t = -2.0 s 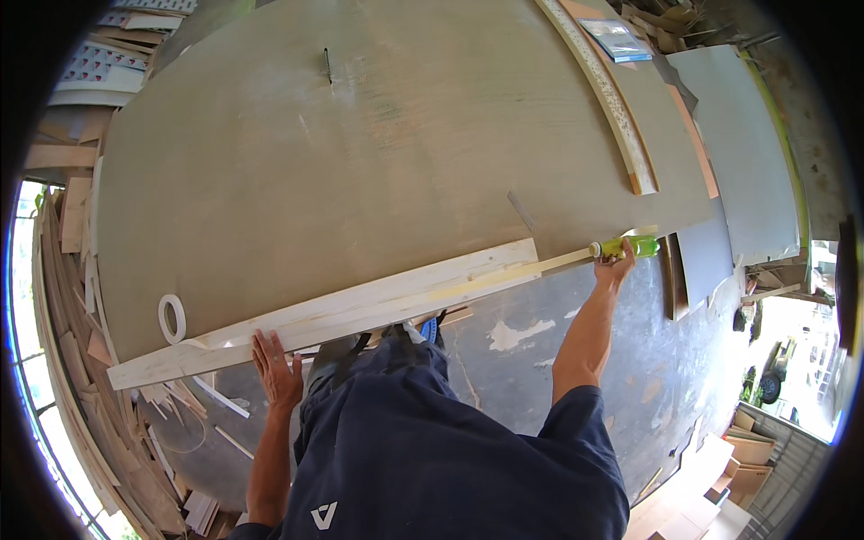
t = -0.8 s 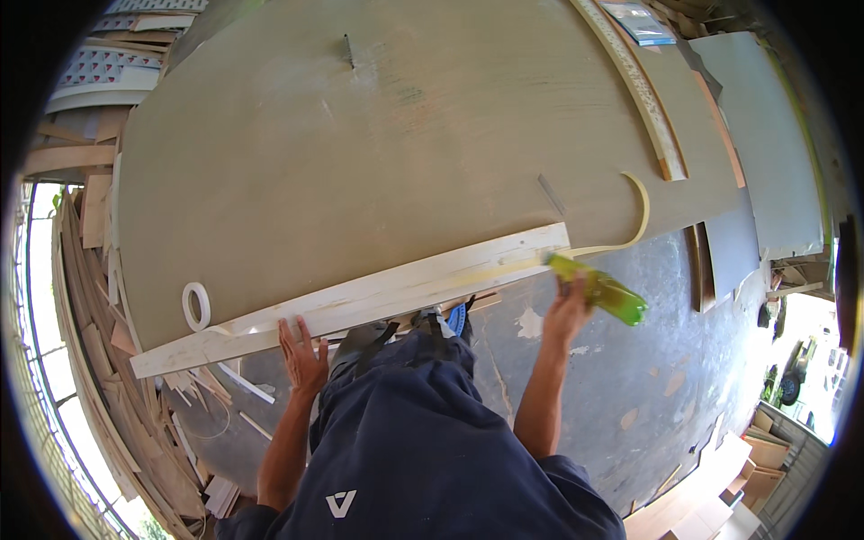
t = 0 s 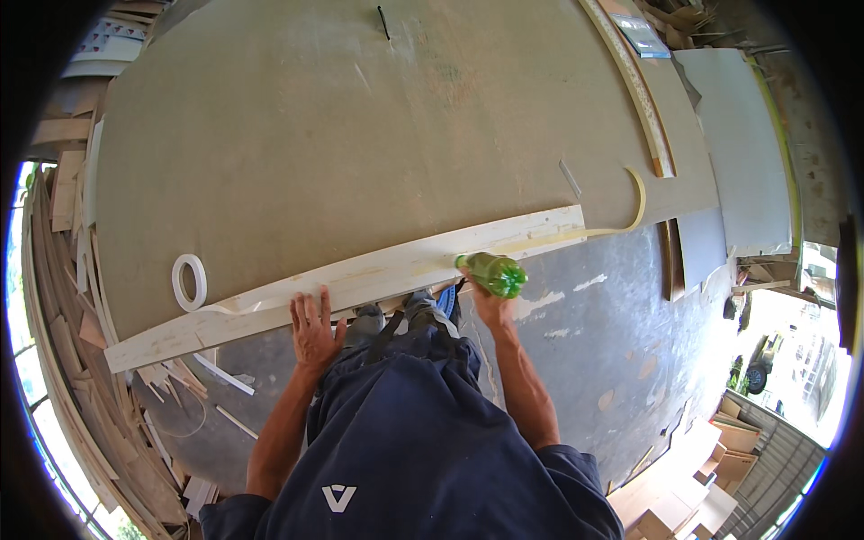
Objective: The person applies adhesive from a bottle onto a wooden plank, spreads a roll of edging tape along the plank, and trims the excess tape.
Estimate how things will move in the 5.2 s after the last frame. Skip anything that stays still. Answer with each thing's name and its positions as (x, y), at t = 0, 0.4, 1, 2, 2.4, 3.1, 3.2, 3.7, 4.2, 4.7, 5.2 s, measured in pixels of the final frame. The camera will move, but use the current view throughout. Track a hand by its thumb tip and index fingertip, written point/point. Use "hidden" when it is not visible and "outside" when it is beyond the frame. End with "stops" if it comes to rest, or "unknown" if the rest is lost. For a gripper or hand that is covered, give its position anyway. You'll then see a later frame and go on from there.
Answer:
green plastic glue bottle: (493, 273) (531, 269) (554, 254) (498, 267) (579, 250) (510, 266) (506, 269) (504, 269) (407, 284) (395, 283) (499, 258)
left hand: (344, 319)/(324, 287) (345, 318)/(327, 285) (342, 319)/(326, 284) (340, 322)/(325, 285) (334, 323)/(320, 286) (328, 325)/(326, 291) stops
right hand: (467, 272)/(480, 260) (490, 261)/(507, 252) (515, 250)/(531, 242) (502, 258)/(502, 246) (538, 235)/(554, 232) (492, 260)/(495, 251) (474, 267)/(477, 258) (482, 271)/(491, 258) (388, 289)/(393, 268) (377, 295)/(378, 270) (463, 259)/(483, 244)

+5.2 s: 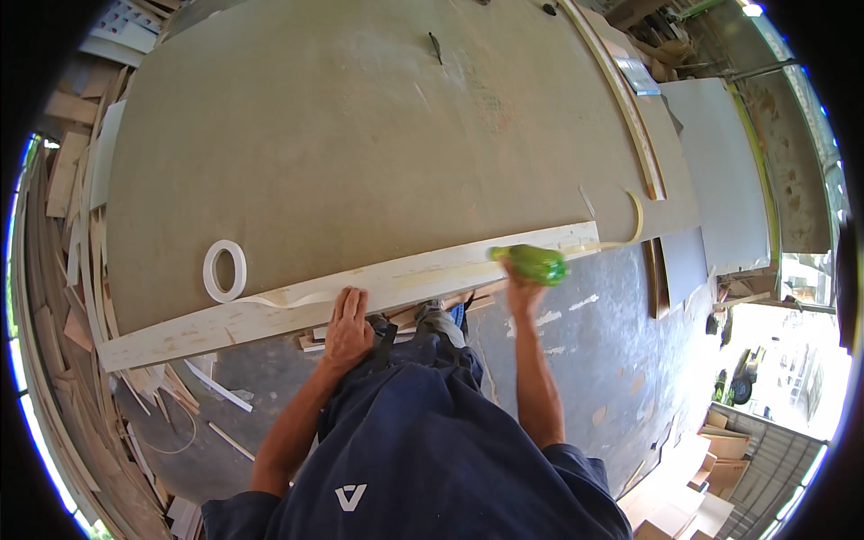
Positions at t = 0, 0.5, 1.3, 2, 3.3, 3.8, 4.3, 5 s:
green plastic glue bottle: (532, 263) (546, 263) (392, 296) (378, 290) (341, 298) (397, 285) (490, 273) (316, 287)
left hand: (365, 325)/(363, 292) (362, 325)/(364, 292) (349, 328)/(343, 296) (325, 330)/(318, 300) (307, 328)/(299, 301) (306, 330)/(302, 304) (294, 334)/(295, 307) (292, 330)/(277, 307)
right hand: (501, 264)/(517, 251) (518, 262)/(526, 254) (387, 299)/(384, 279) (355, 301)/(354, 282) (324, 306)/(316, 291) (361, 304)/(358, 287) (457, 282)/(465, 269) (297, 307)/(288, 298)

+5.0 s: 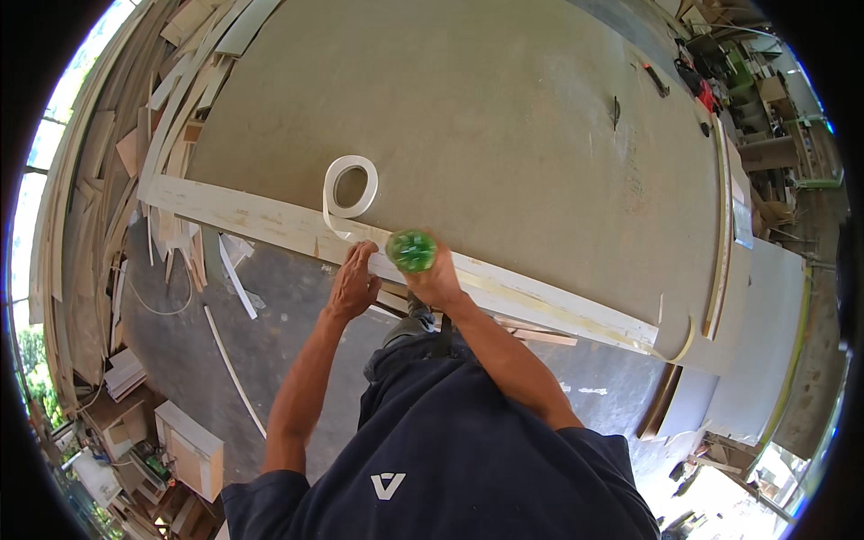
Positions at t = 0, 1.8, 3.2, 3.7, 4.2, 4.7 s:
green plastic glue bottle: (410, 251) (413, 258) (601, 252) stops
cream edging tape strip: (540, 301) (540, 301) (540, 301) (547, 316) (517, 301) (504, 297)
thin metal cutter blade: (660, 309) (660, 309) (660, 309) (650, 298) (654, 299) (628, 329)
left hand: (374, 277)/(375, 248) (367, 275)/(370, 243) (373, 255)/(379, 232) (376, 261)/(365, 253) (356, 272)/(351, 258) (345, 248)/(350, 240)
right hand: (398, 261)/(397, 247) (408, 273)/(411, 245) (580, 241)/(563, 238) (638, 302)/(642, 301) (646, 303)/(649, 304) (617, 331)/(620, 327)

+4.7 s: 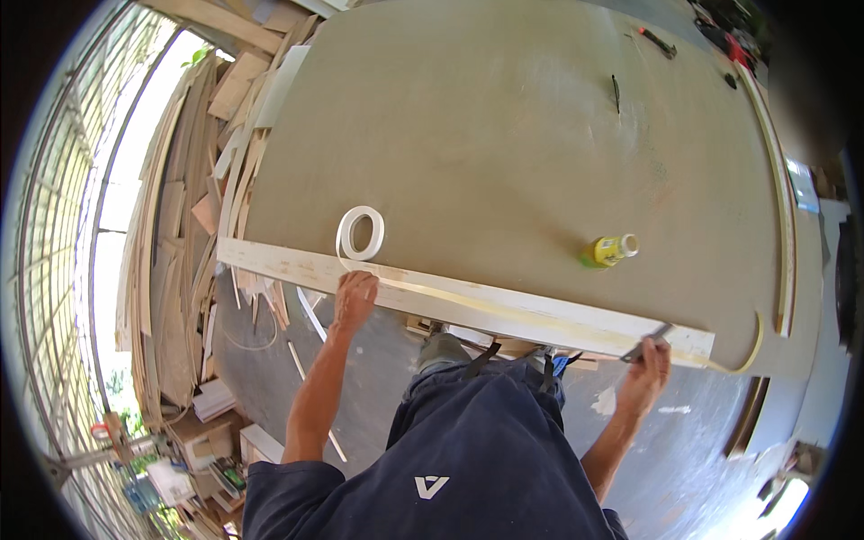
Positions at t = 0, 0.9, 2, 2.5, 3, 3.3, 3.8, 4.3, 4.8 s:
cream edging tape strip: (540, 319) (588, 321) (585, 317) (591, 319) (586, 317) (587, 316) (589, 315) (589, 334) (615, 353)
thin metal cutter blade: (648, 343) (381, 293) (426, 303) (407, 300) (389, 296) (397, 299) (402, 293) (368, 338) (374, 381)
left hand: (374, 286)/(377, 280) (400, 291)/(403, 284) (402, 285)/(406, 277) (398, 267)/(399, 256) (400, 267)/(405, 260) (395, 261)/(397, 256) (384, 265)/(384, 261) (391, 284)/(398, 253) (403, 306)/(419, 282)
right hand: (648, 345)/(653, 340) (405, 298)/(409, 287) (443, 308)/(454, 301) (410, 295)/(411, 289) (405, 294)/(406, 289) (420, 290)/(424, 290) (423, 286)/(429, 282) (415, 322)/(415, 319) (420, 346)/(420, 342)

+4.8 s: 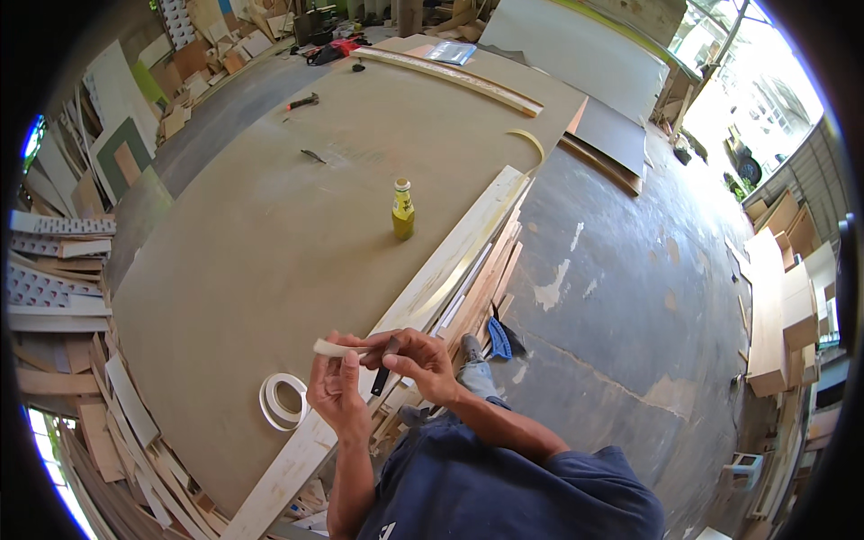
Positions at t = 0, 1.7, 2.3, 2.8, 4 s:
cream edging tape strip: (479, 243) hidden outside (760, 465) (750, 485)
thin metal cutter blade: (385, 369) (433, 230) (638, 524) (630, 500) outside
right hand: (387, 358)/(384, 357) (430, 238)/(427, 243) (652, 511)/outside (629, 499)/(639, 506) outside

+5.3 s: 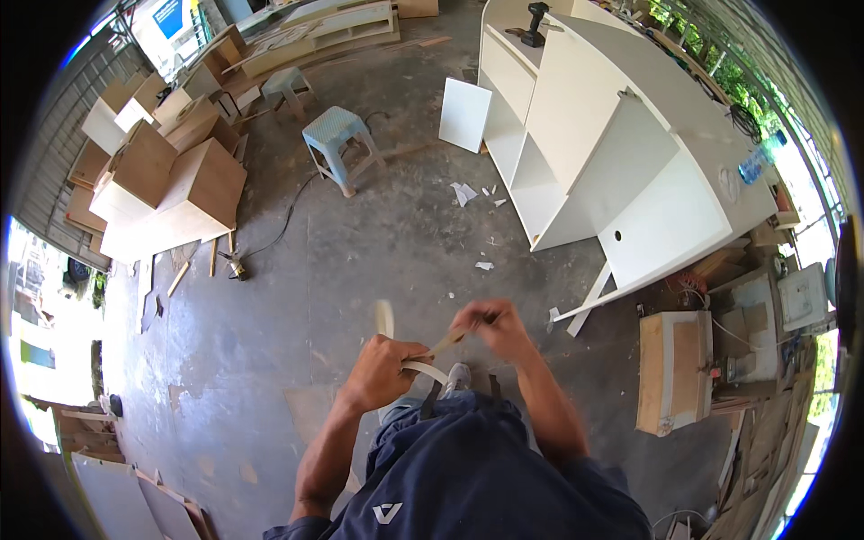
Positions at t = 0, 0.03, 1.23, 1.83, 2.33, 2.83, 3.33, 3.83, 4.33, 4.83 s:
cream edging tape strip: (423, 367) (423, 363) (389, 173) (437, 117) (453, 84) (449, 76) (450, 78) (466, 92) (485, 139) (501, 209)
thin metal cutter blade: (483, 317) (483, 312) hidden (475, 112) (503, 89) (531, 69) (546, 81) (528, 117) (504, 166) (515, 270)
left hand: (408, 372)/(426, 355) (407, 367)/(424, 350) (388, 173)/(397, 173) (434, 122)/(441, 122) (460, 84)/(462, 92) (454, 76)/(456, 83) (457, 80)/(459, 85) (471, 93)/(479, 94) (481, 143)/(500, 135) (510, 222)/(546, 217)
right hand: (459, 325)/(460, 326) (471, 310)/(472, 309) (478, 143)/(482, 138) (452, 105)/(459, 103) (509, 74)/(503, 76) (517, 61)/(512, 63) (532, 72)/(526, 74) (532, 100)/(520, 99) (505, 145)/(505, 150) (532, 230)/(550, 254)

